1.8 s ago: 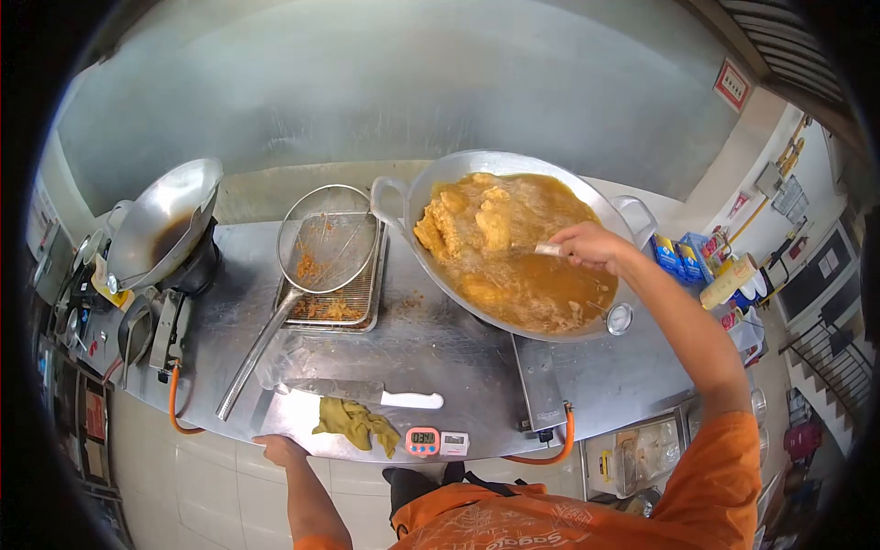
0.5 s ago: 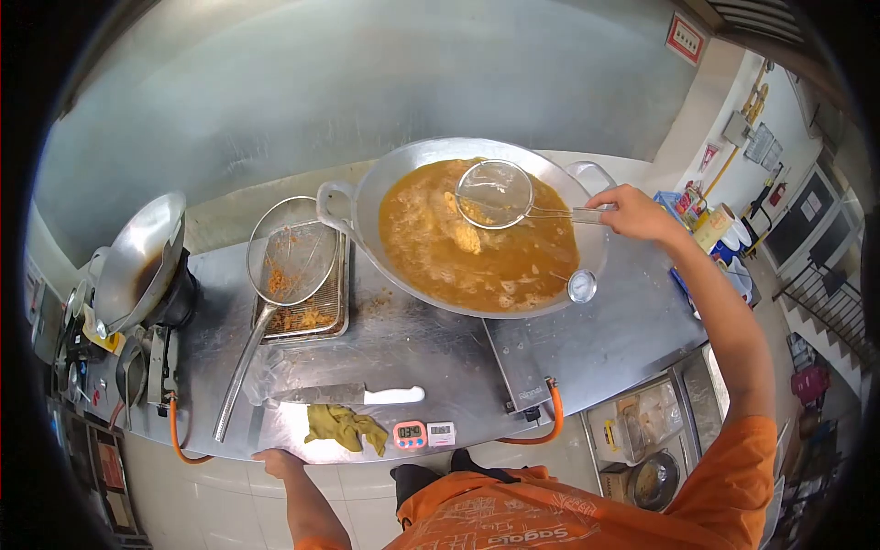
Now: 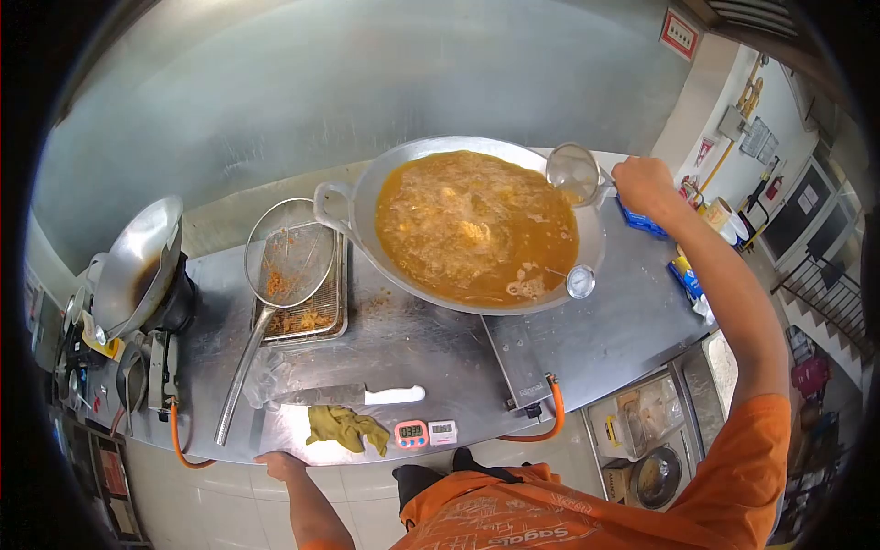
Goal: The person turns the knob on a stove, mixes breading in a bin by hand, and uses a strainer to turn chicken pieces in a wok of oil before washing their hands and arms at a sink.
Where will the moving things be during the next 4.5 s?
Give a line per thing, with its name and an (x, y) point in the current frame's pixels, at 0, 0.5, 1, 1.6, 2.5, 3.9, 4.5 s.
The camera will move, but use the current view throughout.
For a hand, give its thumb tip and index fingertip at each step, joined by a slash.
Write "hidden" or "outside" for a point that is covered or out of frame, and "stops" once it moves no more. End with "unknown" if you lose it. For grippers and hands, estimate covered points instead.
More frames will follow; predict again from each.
small wire mesh strainer: (577, 176) (542, 239) (484, 220) (466, 198) (510, 196) (529, 236) (489, 199)
right hand: (631, 187)/(630, 183) (566, 227)/(550, 230) (512, 217)/(497, 214) (548, 206)/(534, 199) (595, 220)/(581, 212) (551, 225)/(539, 231) (513, 201)/(502, 198)

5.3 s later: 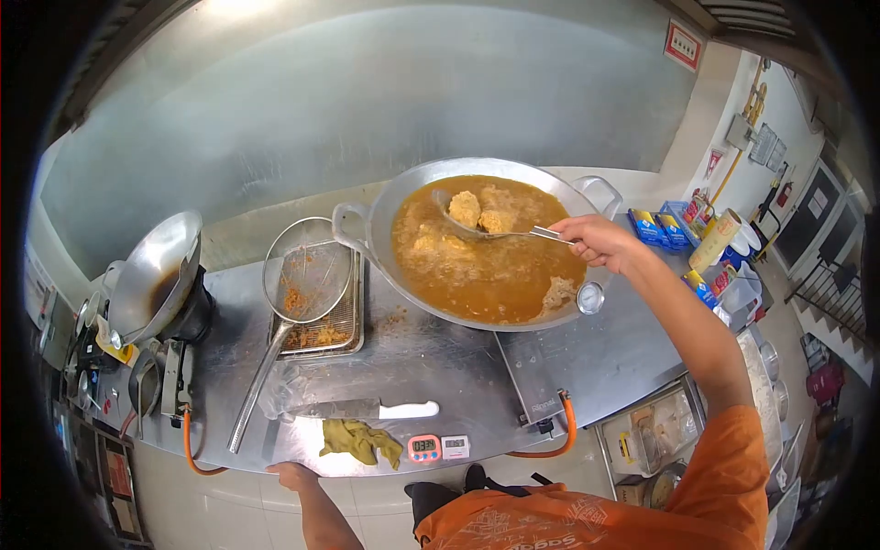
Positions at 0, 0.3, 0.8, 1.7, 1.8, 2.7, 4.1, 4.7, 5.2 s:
small wire mesh strainer: (481, 224) (467, 217) (473, 196) (274, 299) (263, 263) (563, 259) (520, 227) (541, 237) (557, 252)
right hand: (565, 239)/(551, 236) (561, 244)/(546, 239) (568, 220)/(558, 207) (334, 301)/(335, 301) (339, 255)/(338, 252) (591, 248)/(580, 246) (612, 261)/(589, 249) (640, 269)/(626, 257) (664, 283)/(649, 271)

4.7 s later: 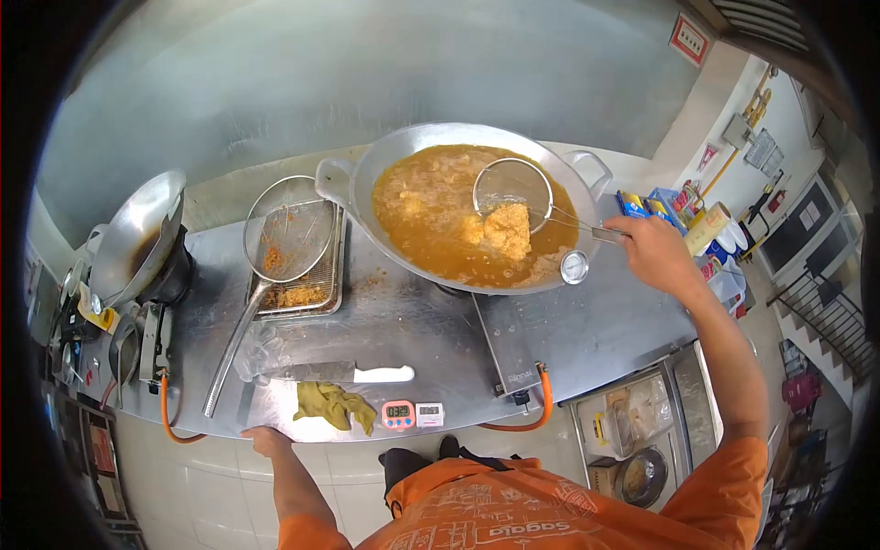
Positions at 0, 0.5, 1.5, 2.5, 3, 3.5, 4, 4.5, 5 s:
small wire mesh strainer: (528, 199) (544, 214) (531, 206) (486, 162) (554, 143) (537, 222) (490, 205) (490, 194) (517, 183)
right hand: (628, 240)/(614, 227) (652, 256)/(637, 242) (549, 201)/(543, 200) (559, 177)/(545, 169) (616, 167)/(608, 161) (557, 217)/(542, 217) (517, 205)/(505, 201) (552, 194)/(542, 191) (596, 202)/(584, 194)

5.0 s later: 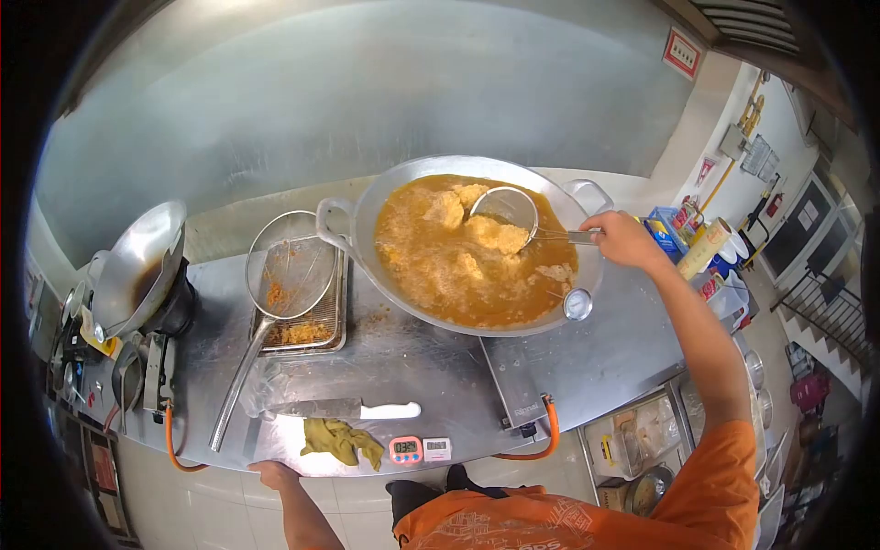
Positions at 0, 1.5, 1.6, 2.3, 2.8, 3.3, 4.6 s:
small wire mesh strainer: (518, 221) (565, 265) (550, 268) (517, 258) (512, 260) (502, 260) (502, 245)
long breaded chicken piece: hidden hidden hidden (496, 230) (487, 237) (475, 240) (476, 228)
right hand: (599, 238)/(586, 229) (584, 257)/(578, 255) (572, 259)/(562, 258) (617, 279)/(607, 270) (613, 279)/(601, 270) (610, 273)/(596, 267) (610, 262)/(595, 254)

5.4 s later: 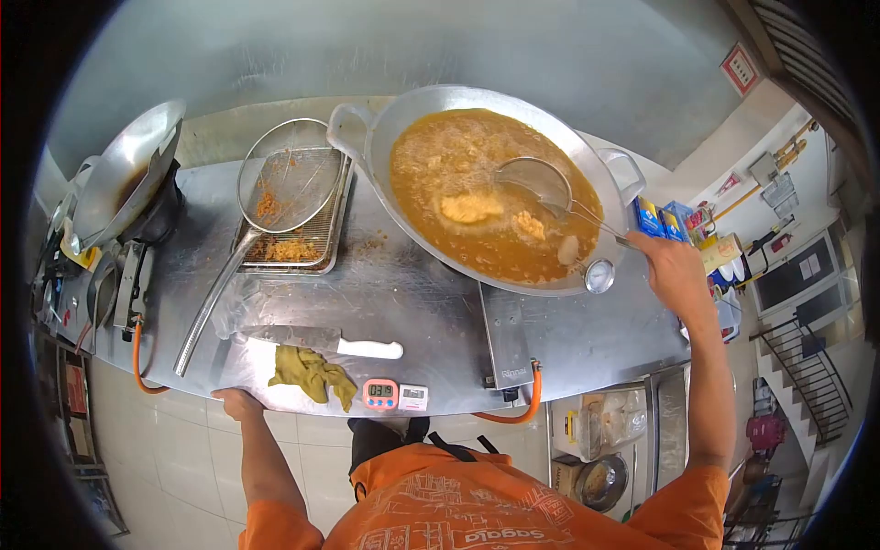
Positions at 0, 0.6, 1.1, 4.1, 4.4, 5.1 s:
small wire mesh strainer: (547, 192) (613, 164) (532, 26) hidden hidden hidden
right hand: (657, 255)/(636, 237) (695, 236)/(687, 222) (571, 115)/(565, 100) unknown

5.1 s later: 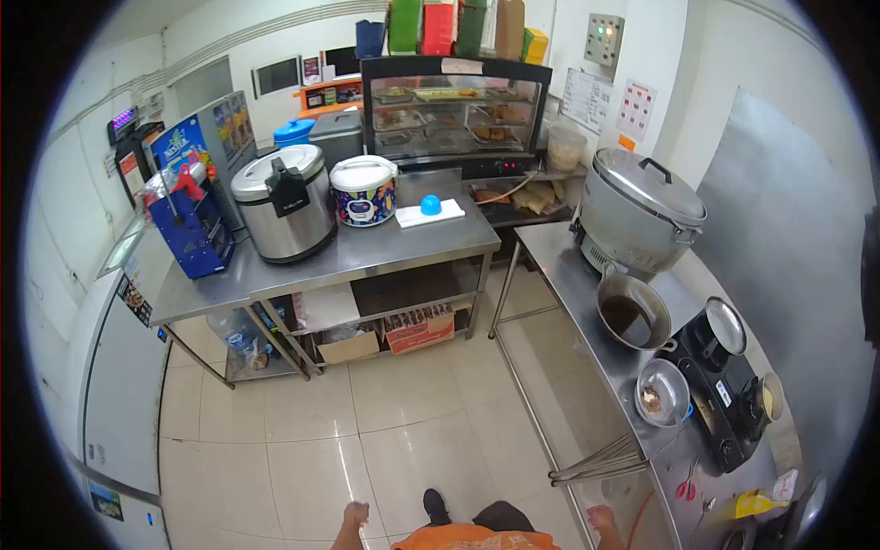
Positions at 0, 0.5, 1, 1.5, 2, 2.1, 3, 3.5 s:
left hand: (370, 505)/(369, 508) (408, 438)/(403, 443) (401, 393)/(397, 398) (340, 312)/(345, 318) (335, 261)/(342, 276) stops
right hand: (589, 511)/(586, 514) (552, 474)/(550, 476) (530, 294)/(527, 291) (537, 247)/(542, 242) (530, 246)/(540, 237) stops

